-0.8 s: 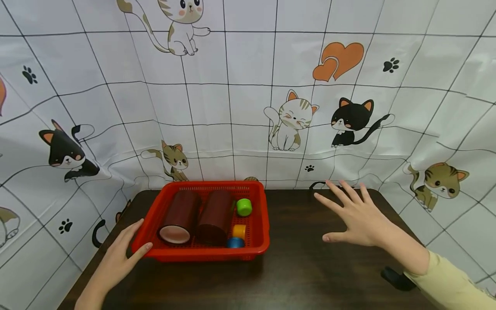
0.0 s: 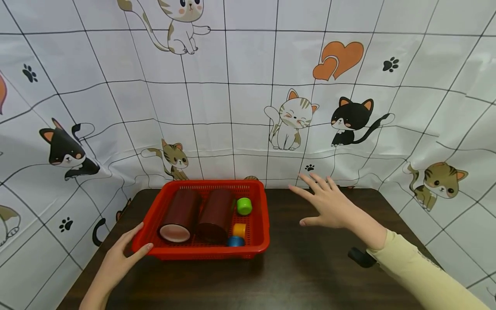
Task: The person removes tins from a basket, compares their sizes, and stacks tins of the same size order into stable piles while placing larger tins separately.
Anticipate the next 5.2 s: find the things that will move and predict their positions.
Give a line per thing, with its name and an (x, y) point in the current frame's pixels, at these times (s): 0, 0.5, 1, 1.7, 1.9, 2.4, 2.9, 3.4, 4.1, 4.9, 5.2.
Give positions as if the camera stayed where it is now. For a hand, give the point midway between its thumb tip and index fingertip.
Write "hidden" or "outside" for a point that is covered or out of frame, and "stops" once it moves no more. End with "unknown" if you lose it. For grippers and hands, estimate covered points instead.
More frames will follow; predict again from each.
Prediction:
right hand: (291, 204) (272, 195) (258, 185) (239, 179) (237, 181) (237, 188) (237, 194) (240, 196) (237, 201) stops

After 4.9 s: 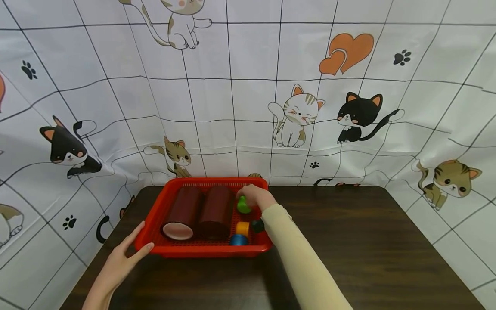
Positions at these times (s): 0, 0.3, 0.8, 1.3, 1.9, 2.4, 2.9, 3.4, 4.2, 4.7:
small green round tin: (244, 205) (243, 205) (243, 205) (243, 205) (243, 203) (242, 196) (245, 189) (253, 185) (265, 188) (270, 190)
right hand: (241, 201) (240, 201) (240, 202) (240, 203) (240, 202) (240, 195) (241, 189) (247, 185) (257, 188) (262, 191)

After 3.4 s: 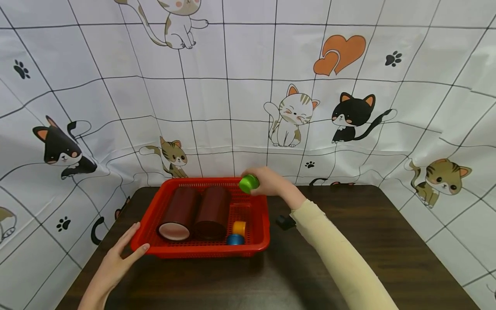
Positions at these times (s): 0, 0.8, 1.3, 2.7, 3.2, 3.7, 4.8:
small green round tin: (249, 184) (261, 188) (266, 189) (285, 200) (288, 206) (290, 215) (291, 225)
right hand: (243, 184) (254, 188) (258, 190) (277, 200) (280, 207) (284, 215) (286, 225)

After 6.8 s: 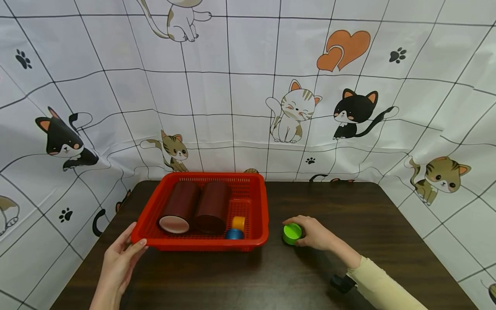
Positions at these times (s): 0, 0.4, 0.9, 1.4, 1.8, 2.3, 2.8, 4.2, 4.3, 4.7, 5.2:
right hand: (286, 233) (287, 232) (287, 233) (287, 233) (287, 233) (287, 232) (288, 224) (256, 188) (252, 187) (239, 188) (230, 190)

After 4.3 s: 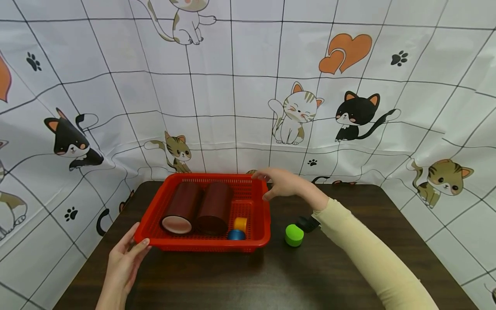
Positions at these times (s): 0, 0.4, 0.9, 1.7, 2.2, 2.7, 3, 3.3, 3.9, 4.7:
small orange round tin: (240, 224) (240, 224) (240, 224) (240, 224) (240, 224) (240, 224) (239, 224) (240, 224) (240, 221) (241, 214)
right hand: (255, 188) (242, 189) (233, 191) (234, 209) (234, 218) (236, 223) (236, 226) (237, 226) (237, 221) (237, 216)

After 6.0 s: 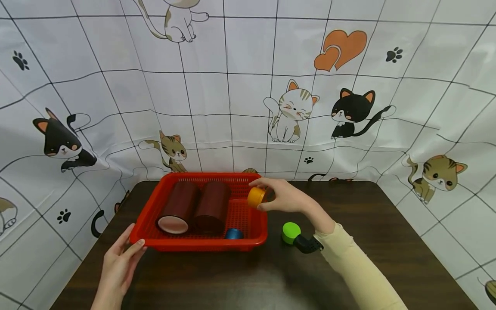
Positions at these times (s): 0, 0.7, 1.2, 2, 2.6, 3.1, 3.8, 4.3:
small orange round tin: (257, 197) (273, 196) (283, 200) (292, 208) (292, 214) (293, 218) (293, 223) (293, 224)
right hand: (251, 197) (268, 197) (278, 200) (285, 205) (286, 211) (286, 215) (287, 219) (286, 222)

